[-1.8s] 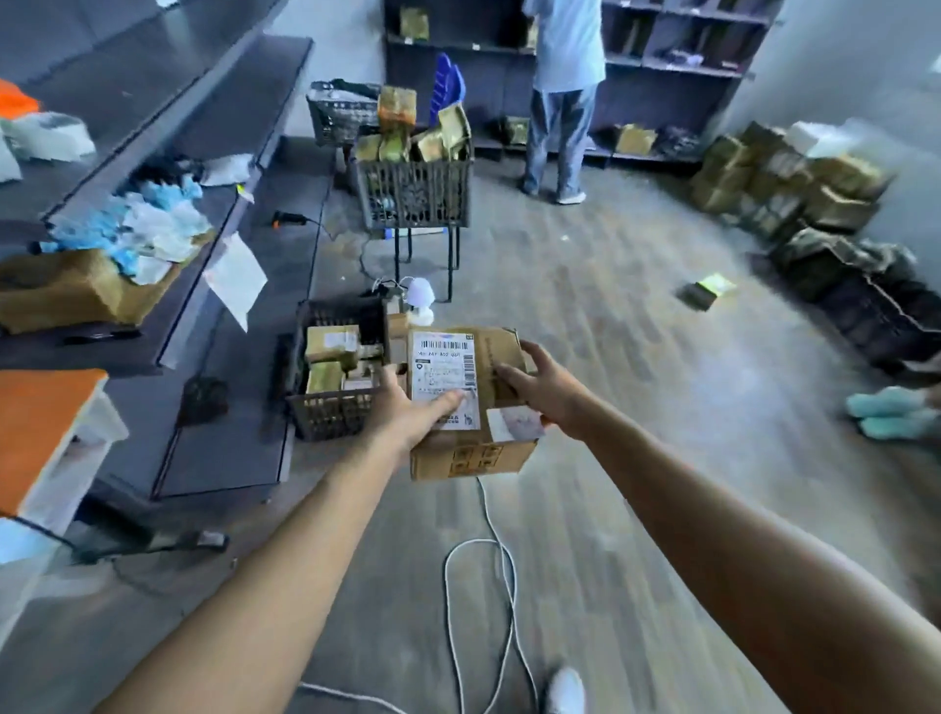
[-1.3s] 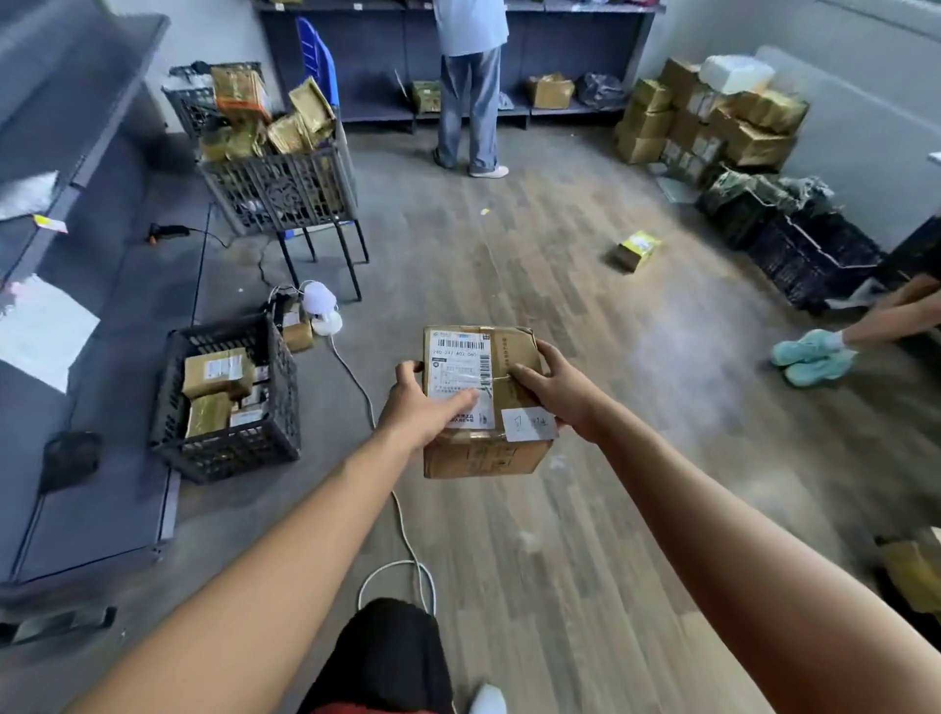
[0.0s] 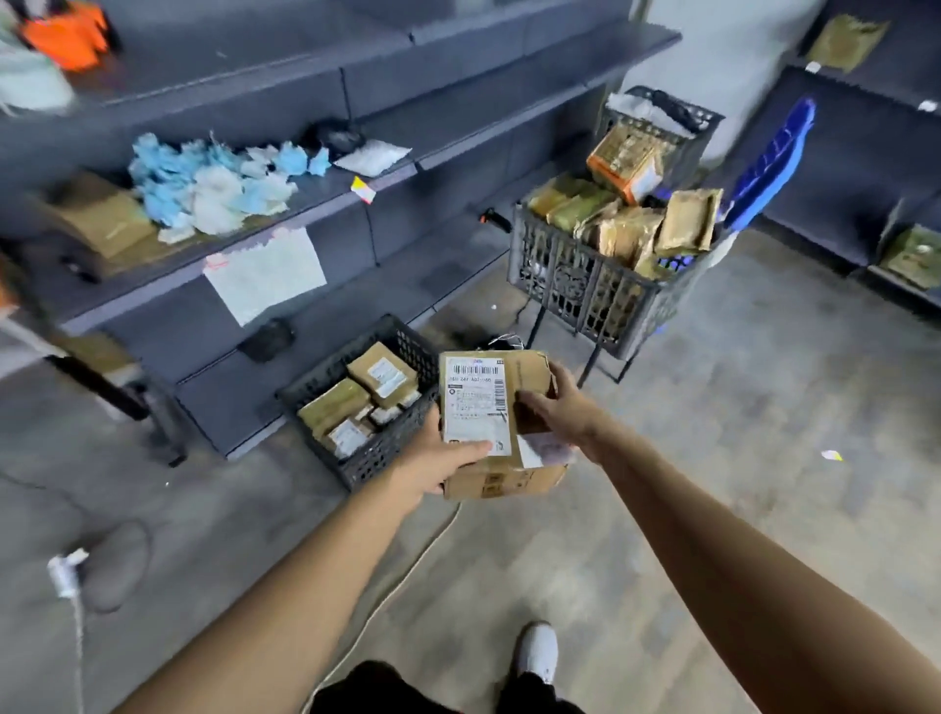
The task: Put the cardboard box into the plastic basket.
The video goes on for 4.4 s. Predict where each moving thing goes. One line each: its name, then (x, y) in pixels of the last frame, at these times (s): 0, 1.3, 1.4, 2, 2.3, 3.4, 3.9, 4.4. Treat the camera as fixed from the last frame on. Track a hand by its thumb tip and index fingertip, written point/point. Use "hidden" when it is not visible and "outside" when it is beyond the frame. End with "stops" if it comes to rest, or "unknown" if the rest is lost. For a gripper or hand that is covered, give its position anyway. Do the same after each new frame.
cardboard box with leaf logo: (500, 421) (377, 363) (379, 371) (391, 378) (395, 389) (393, 390) (399, 400) (397, 401)
left hand: (492, 443)/(464, 406) (357, 363)/(343, 371) (353, 365)/(340, 374) (365, 377)/(369, 375) (366, 394)/(369, 390) (378, 399)/(359, 392) (396, 409)/(369, 400) (395, 373)/(355, 357)
right hand: (516, 394)/(539, 361) (387, 341)/(398, 339) (388, 347)/(398, 348) (397, 356)/(397, 353) (396, 370)/(396, 365) (390, 369)/(393, 363) (401, 386)/(395, 373) (398, 344)/(392, 328)

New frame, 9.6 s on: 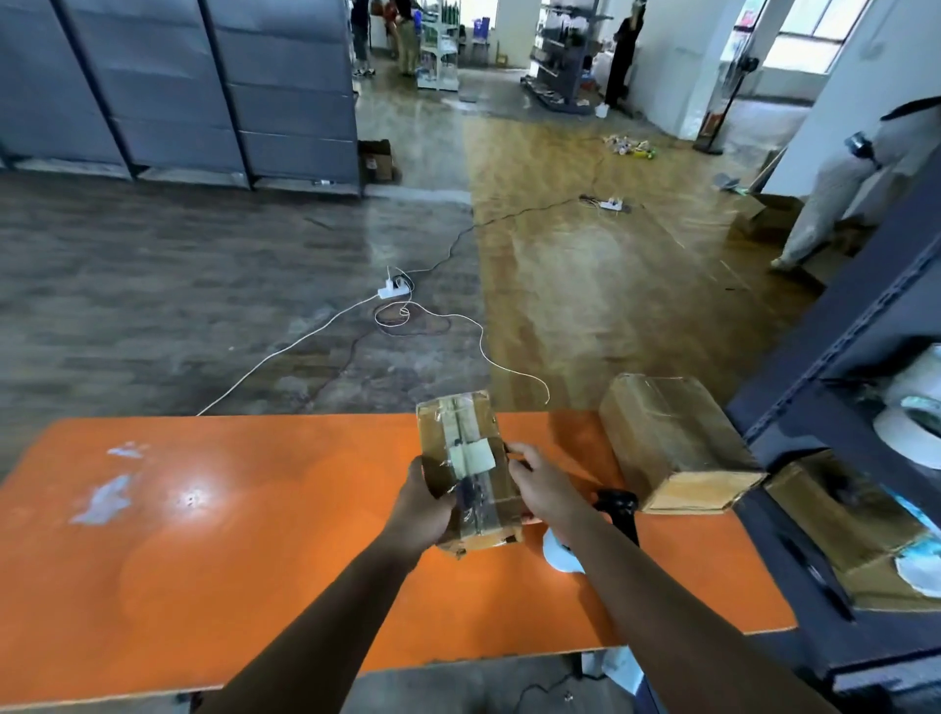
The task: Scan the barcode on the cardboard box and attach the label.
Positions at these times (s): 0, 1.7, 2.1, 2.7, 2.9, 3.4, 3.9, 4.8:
taped brown cardboard box: (468, 471) (456, 537) (470, 522) (477, 516) (481, 516) stops
black barcode scanner: (619, 511) (619, 511) (619, 511) (619, 511) (619, 511) (624, 524) (606, 472) (546, 457)
left hand: (454, 488)/(439, 459) (445, 558)/(400, 542) unknown
right hand: (510, 461)/(500, 449) (484, 542)/(503, 462) (484, 528)/(540, 476) (493, 548)/(533, 483) (511, 532)/(540, 493) (617, 528)/(637, 521) (588, 480)/(597, 482) (518, 456)/(526, 468)

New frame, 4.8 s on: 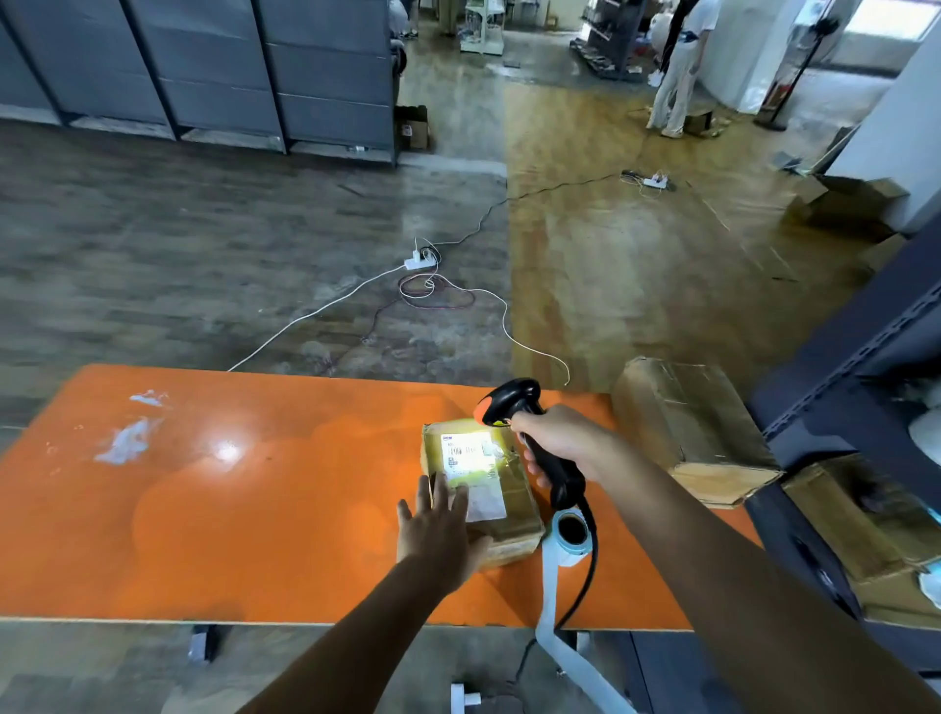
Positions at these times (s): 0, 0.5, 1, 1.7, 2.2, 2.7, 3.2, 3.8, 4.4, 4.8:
black barcode scanner: (535, 431) (584, 451) (603, 503) stops
label roll with blue backing strip: (570, 536) (570, 536) (570, 536) (562, 527) (551, 466) (558, 451) (557, 463) (566, 461) (573, 493) (553, 517)
small white label sticker: hidden hidden hidden hidden hidden hidden (560, 462) (568, 460) (557, 474) (525, 491)
left hand: (488, 532)/(461, 479) (525, 535)/(500, 481) (548, 532)/(525, 474) (538, 542)/(528, 481) (536, 466)/(534, 478) (559, 473)/(536, 429) (548, 485)/(537, 438) (558, 473)/(545, 442) (525, 465)/(533, 481) (497, 492)/(503, 492)
right hand: (513, 430)/(520, 443) (568, 449)/(580, 463) (597, 506)/(603, 507) (552, 525)/(567, 499) (570, 479)/(577, 446) (577, 459)/(587, 424) (584, 457)/(577, 442) (573, 493)/(584, 452) (581, 504)/(577, 453) (552, 525)/(549, 480)

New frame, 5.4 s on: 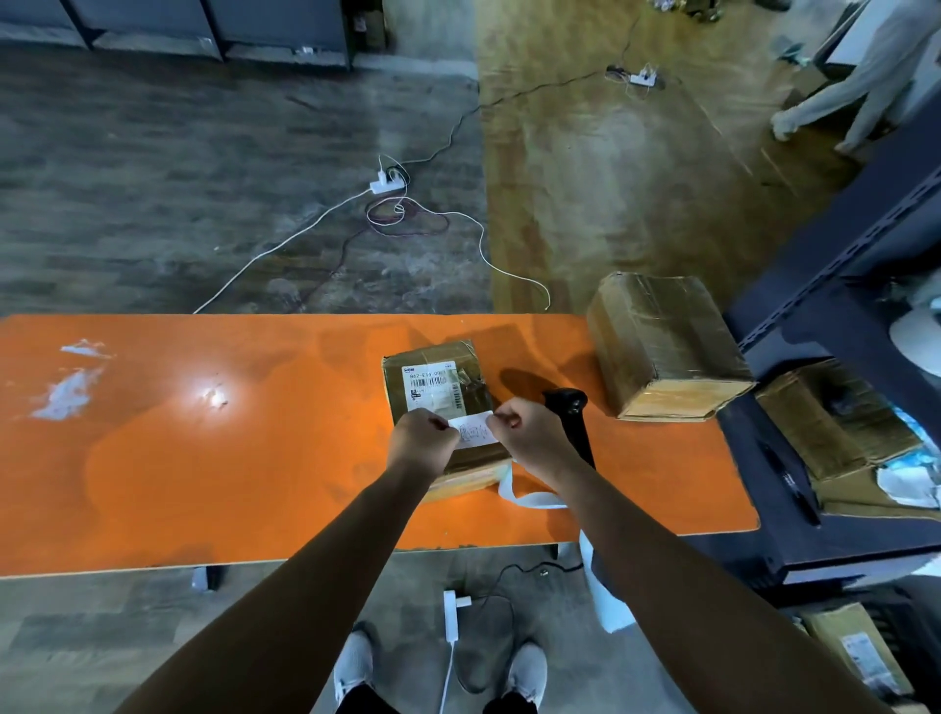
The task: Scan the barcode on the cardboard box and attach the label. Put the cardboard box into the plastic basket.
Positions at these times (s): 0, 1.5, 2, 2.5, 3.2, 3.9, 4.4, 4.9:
taped brown cardboard box: (444, 415) (441, 418) (465, 399) (692, 612) hidden hidden outside outside
small white label sticker: (473, 430) (421, 455) (433, 429) (628, 649) hidden hidden outside outside
right hand: (485, 416)/(489, 424) (454, 431)/(479, 412) (474, 438)/(498, 382) (677, 683)/(766, 630) unknown

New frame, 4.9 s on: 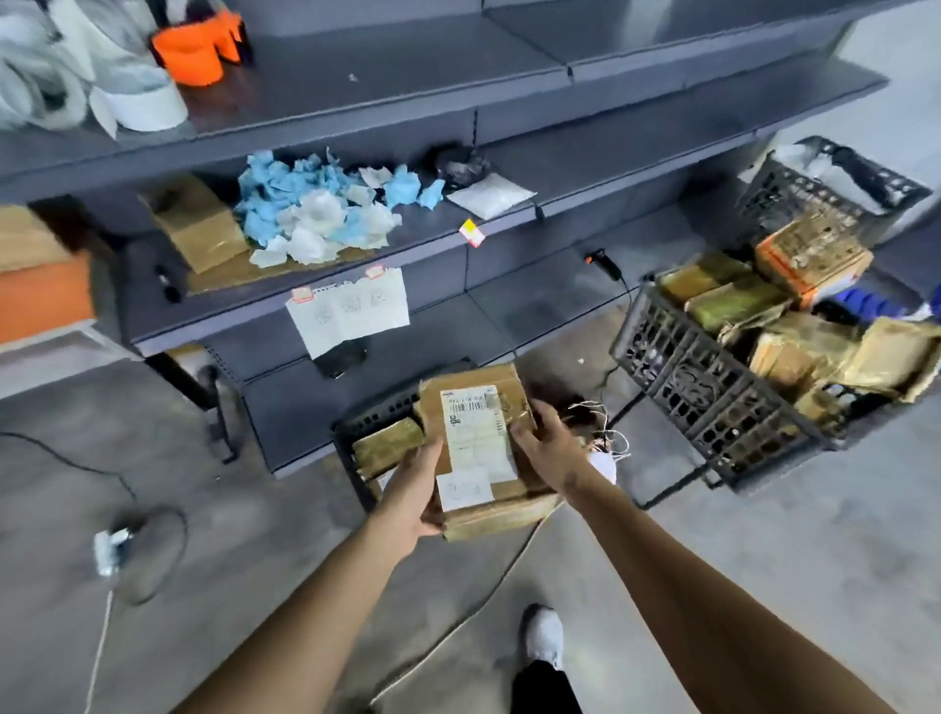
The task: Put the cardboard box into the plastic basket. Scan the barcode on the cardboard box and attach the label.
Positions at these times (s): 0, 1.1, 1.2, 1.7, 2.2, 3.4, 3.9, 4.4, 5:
taped brown cardboard box: (485, 449) (393, 409) (395, 415) (393, 430) (386, 434) (389, 435) (389, 435) hidden hidden
small white label sticker: (465, 489) (363, 415) (365, 418) (368, 422) (360, 430) (358, 432) (358, 432) hidden hidden
left hand: (439, 433)/(443, 449) (373, 422)/(363, 418) (371, 425)/(365, 420) (394, 444)/(369, 429) (391, 455)/(346, 438) (427, 413)/(322, 368) outside outside outside
right hand: (509, 424)/(521, 408) (415, 399)/(429, 392) (415, 408)/(430, 398) (406, 432)/(409, 405) (399, 445)/(404, 404) (422, 383)/(425, 313) outside outside outside

